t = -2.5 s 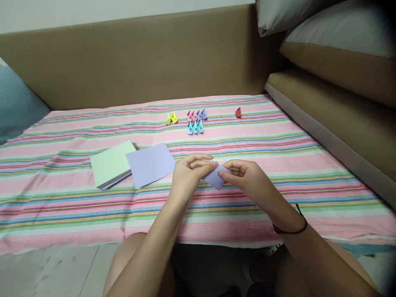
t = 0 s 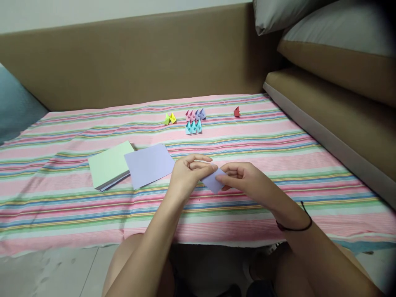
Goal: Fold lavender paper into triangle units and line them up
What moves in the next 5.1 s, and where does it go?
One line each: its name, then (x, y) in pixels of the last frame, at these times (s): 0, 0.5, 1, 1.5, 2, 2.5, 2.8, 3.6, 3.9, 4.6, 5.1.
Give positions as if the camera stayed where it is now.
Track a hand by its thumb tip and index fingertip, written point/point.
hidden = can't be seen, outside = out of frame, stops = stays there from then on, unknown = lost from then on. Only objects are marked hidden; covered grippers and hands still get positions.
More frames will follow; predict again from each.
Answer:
folded lavender paper: (214, 181) (220, 170) (207, 159) (207, 159) (216, 166) (219, 170) (219, 168) (222, 165) (222, 166) (222, 169) (220, 158)
left hand: (220, 168)/(212, 162) (222, 169)/(216, 169) (206, 156)/(202, 159) (204, 154)/(202, 158) (212, 159)/(211, 162) (218, 165)/(216, 165) (216, 162)/(215, 162) (227, 169)/(219, 176) (226, 171)/(220, 178) (227, 172)/(218, 185) (215, 160)/(216, 161)
right hand: (217, 176)/(213, 179) (220, 168)/(220, 172) (231, 157)/(236, 173) (228, 173)/(225, 168) (238, 164)/(244, 178) (222, 167)/(224, 162) (222, 166)/(223, 157) (221, 161)/(225, 161) (222, 163)/(224, 162) (221, 167)/(224, 165) (228, 161)/(228, 161)

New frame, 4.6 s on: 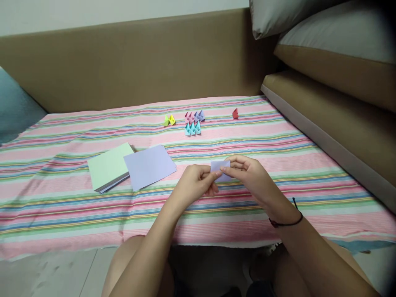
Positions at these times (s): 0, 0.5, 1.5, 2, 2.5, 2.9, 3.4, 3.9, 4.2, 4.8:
folded lavender paper: (221, 170) (219, 160) (219, 163) (219, 164) (221, 163) (218, 165) (219, 164) (219, 164) (219, 165) (220, 157)
left hand: (226, 173)/(217, 186) (215, 162)/(216, 163) (213, 160)/(215, 165) (213, 160)/(215, 156) (213, 161)/(215, 153) (212, 159)/(213, 154) (213, 162)/(214, 156) (216, 173)/(214, 164) (213, 162)/(211, 153) (223, 165)/(213, 153)
right hand: (220, 168)/(223, 166) (226, 163)/(227, 162) (228, 163)/(227, 150) (228, 161)/(227, 154) (229, 159)/(226, 154) (225, 166)/(219, 157) (226, 164)/(225, 153) (227, 166)/(228, 163) (223, 167)/(221, 162) (224, 161)/(224, 167)

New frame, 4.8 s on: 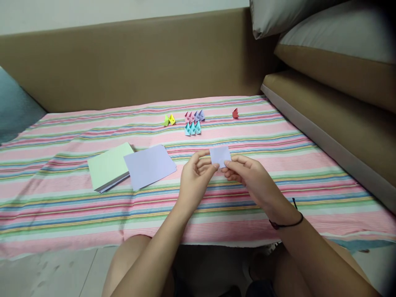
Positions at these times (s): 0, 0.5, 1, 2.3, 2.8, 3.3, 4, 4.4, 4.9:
folded lavender paper: (220, 157) (214, 161) (221, 159) (221, 162) (220, 168) (220, 167) (224, 166) (228, 173) (218, 168)
left hand: (223, 164)/(213, 153) (214, 167)/(213, 166) (217, 168)/(220, 164) (218, 165)/(214, 164) (220, 164)/(216, 164) (218, 162)/(215, 157) (219, 164)/(217, 152) (227, 169)/(222, 154) (223, 164)/(215, 159)
right hand: (224, 161)/(224, 166) (223, 169)/(216, 165) (230, 165)/(226, 165) (228, 164)/(231, 162) (223, 166)/(228, 166) (225, 164)/(229, 163) (225, 164)/(233, 159) (226, 161)/(226, 161) (226, 160)/(227, 161)

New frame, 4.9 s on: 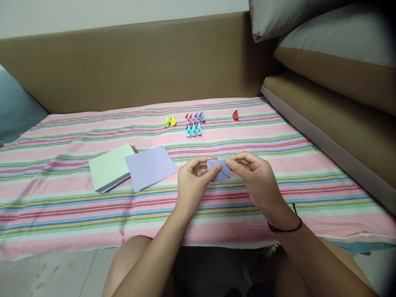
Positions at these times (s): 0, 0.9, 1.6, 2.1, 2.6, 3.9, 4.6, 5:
folded lavender paper: (219, 169) (221, 183) (221, 165) (222, 166) (219, 167) (217, 168) (219, 172) (219, 172)
left hand: (223, 165)/(216, 160) (226, 176)/(219, 175) (217, 162)/(213, 163) (219, 163)/(215, 163) (216, 162)/(212, 161) (213, 161)/(211, 161) (218, 165)/(217, 165) (216, 166)/(217, 165)
right hand: (226, 161)/(228, 163) (221, 170)/(220, 171) (222, 163)/(220, 165) (222, 164)/(219, 163) (228, 158)/(222, 161) (229, 160)/(226, 167) (221, 172)/(220, 173) (221, 174)/(214, 171)

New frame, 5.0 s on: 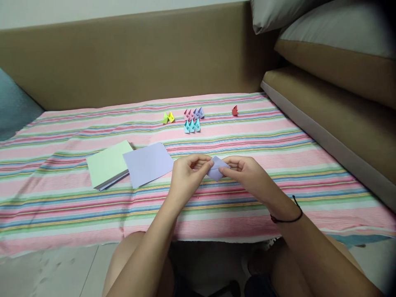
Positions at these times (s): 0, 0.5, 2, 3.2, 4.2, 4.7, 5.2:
folded lavender paper: (217, 168) (217, 172) (219, 170) (212, 166) (219, 155) (221, 157) (220, 160)
left hand: (215, 162)/(215, 162) (216, 166)/(215, 163) (218, 168)/(216, 175) (213, 159)/(206, 155) (221, 165)/(220, 163) (221, 164)/(218, 161) (220, 161)/(217, 161)
right hand: (219, 170)/(212, 167) (217, 170)/(214, 167) (218, 167)/(219, 164) (224, 168)/(209, 167) (225, 160)/(222, 160) (223, 163)/(228, 161) (220, 164)/(224, 163)

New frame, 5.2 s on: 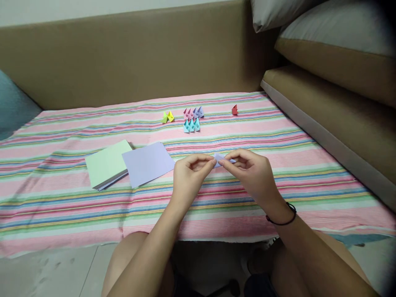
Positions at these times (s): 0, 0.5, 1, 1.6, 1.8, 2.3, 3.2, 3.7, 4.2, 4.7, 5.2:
left hand: (219, 161)/(216, 161) (214, 158)/(213, 158) (215, 159)/(215, 154) (212, 156)/(211, 153) (213, 156)/(209, 151) (214, 159)/(215, 160) (212, 157)/(212, 162) (218, 163)/(214, 159) (217, 165)/(218, 165) (226, 167)/(219, 164) (221, 162)/(224, 159)
right hand: (219, 164)/(224, 163) (224, 158)/(221, 157) (223, 159)/(223, 149) (214, 165)/(214, 160) (213, 164)/(214, 161) (214, 167)/(214, 169) (221, 157)/(220, 172) (216, 161)/(217, 164) (216, 164)/(217, 164) (219, 159)/(221, 160) (222, 157)/(224, 159)

